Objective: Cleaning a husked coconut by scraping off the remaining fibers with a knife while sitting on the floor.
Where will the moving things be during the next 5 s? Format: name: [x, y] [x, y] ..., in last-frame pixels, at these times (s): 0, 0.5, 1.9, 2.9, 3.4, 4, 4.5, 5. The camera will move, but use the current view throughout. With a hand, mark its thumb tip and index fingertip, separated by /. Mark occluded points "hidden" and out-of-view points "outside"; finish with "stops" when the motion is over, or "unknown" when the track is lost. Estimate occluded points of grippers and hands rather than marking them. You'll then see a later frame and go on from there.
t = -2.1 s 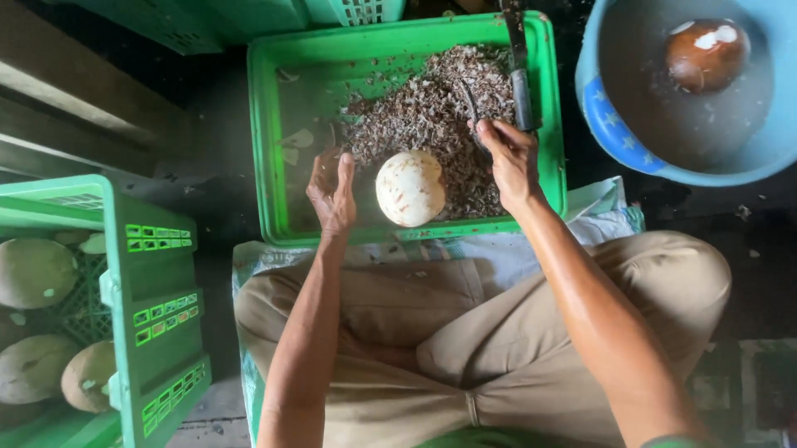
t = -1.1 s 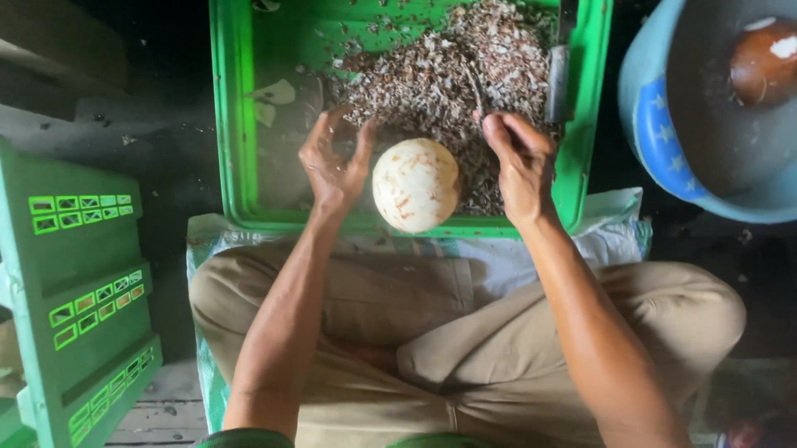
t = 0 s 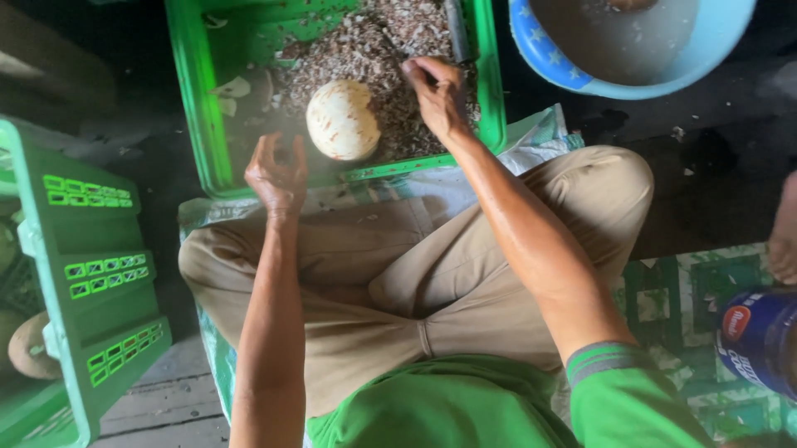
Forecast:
small metal peeling knife: [397, 52] [399, 62] [390, 68] [393, 51] stops

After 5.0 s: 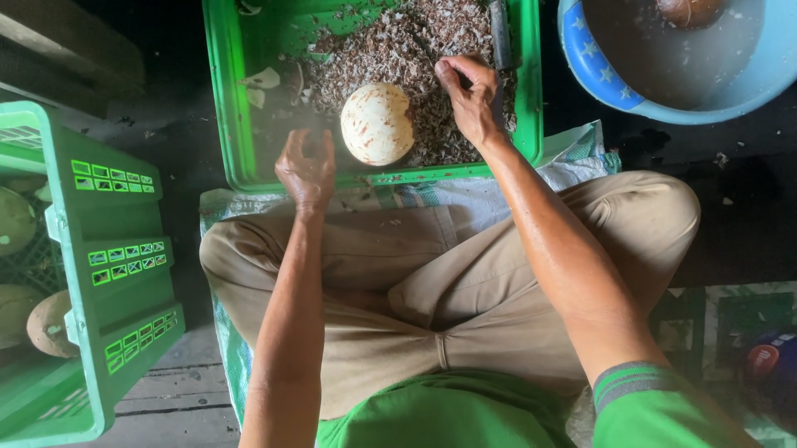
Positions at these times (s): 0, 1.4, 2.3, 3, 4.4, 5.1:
left hand: [325, 133]/[313, 131] [325, 136]/[313, 134] [326, 135]/[314, 134] [329, 136]/[315, 135] [330, 136]/[314, 133] [422, 152]/[371, 64]

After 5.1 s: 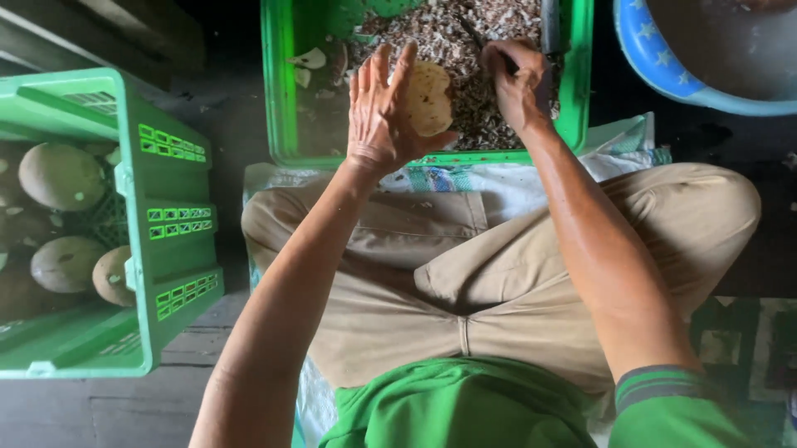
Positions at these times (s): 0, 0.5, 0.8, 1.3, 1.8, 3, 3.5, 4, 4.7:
small metal peeling knife: [477, 40] [479, 37] [482, 38] [426, 48] [432, 52] [427, 43] [444, 58] [436, 55] [454, 65]
left hand: [455, 136]/[411, 42] [447, 124]/[411, 48] [446, 125]/[404, 48] [451, 118]/[403, 51] [455, 119]/[410, 58] [457, 117]/[406, 52] [455, 117]/[400, 44] [453, 123]/[413, 52] [454, 127]/[415, 53]
right hand: [489, 56]/[483, 55] [484, 47]/[480, 47] [492, 56]/[486, 55] [432, 59]/[433, 63] [441, 60]/[440, 52] [431, 55]/[434, 61] [447, 68]/[447, 62] [441, 65]/[439, 64] [456, 74]/[452, 72]

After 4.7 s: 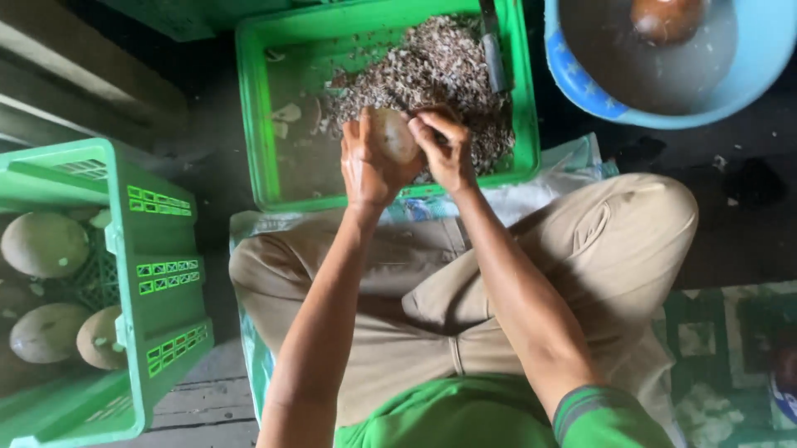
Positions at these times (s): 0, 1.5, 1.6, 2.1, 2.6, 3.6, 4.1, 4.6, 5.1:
white peeled coconut: [394, 138] [386, 136] [379, 147] [381, 141] [385, 144] [386, 142] [384, 144] stops
small metal peeling knife: [406, 113] [373, 98] [364, 124] [420, 117] [374, 105] [404, 109] [417, 113] [391, 108] [391, 105]
left hand: [418, 164]/[372, 105] [411, 158]/[372, 104] [398, 143]/[381, 114] [415, 164]/[355, 83] [413, 158]/[379, 114] [407, 164]/[371, 109] [415, 175]/[371, 102] [409, 165]/[373, 111] [411, 169]/[371, 110]
right hand: [409, 120]/[406, 119] [382, 112]/[386, 114] [372, 126]/[373, 128] [418, 124]/[415, 110] [384, 111]/[387, 112] [406, 117]/[403, 116] [418, 117]/[411, 120] [394, 115]/[395, 118] [393, 116]/[391, 119]

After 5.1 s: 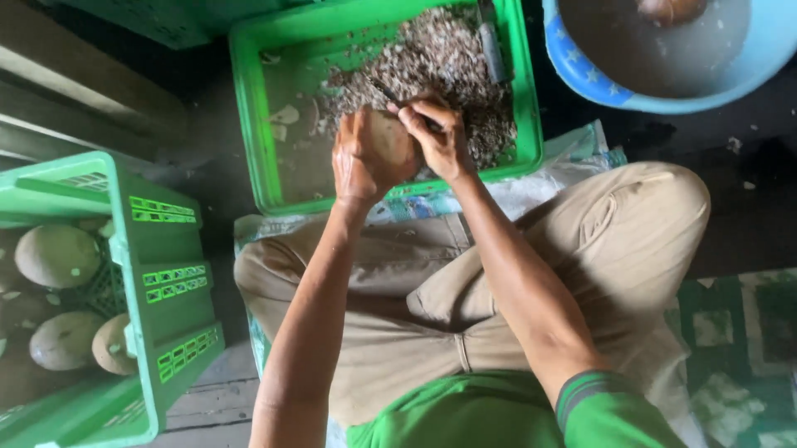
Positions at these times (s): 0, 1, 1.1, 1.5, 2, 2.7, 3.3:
small metal peeling knife: [391, 98] [382, 112] [409, 106] [394, 114] [425, 105] [369, 128] [404, 95]
left hand: [415, 164]/[371, 105] [408, 157]/[362, 100] [416, 160]/[362, 102] [410, 166]/[361, 102] [384, 177]/[387, 100] [426, 162]/[380, 99] [414, 144]/[381, 103]
right hand: [394, 110]/[392, 113] [391, 124]/[391, 119] [406, 114]/[409, 103] [397, 128]/[398, 125] [425, 117]/[417, 115] [381, 135]/[381, 130] [410, 105]/[409, 98]

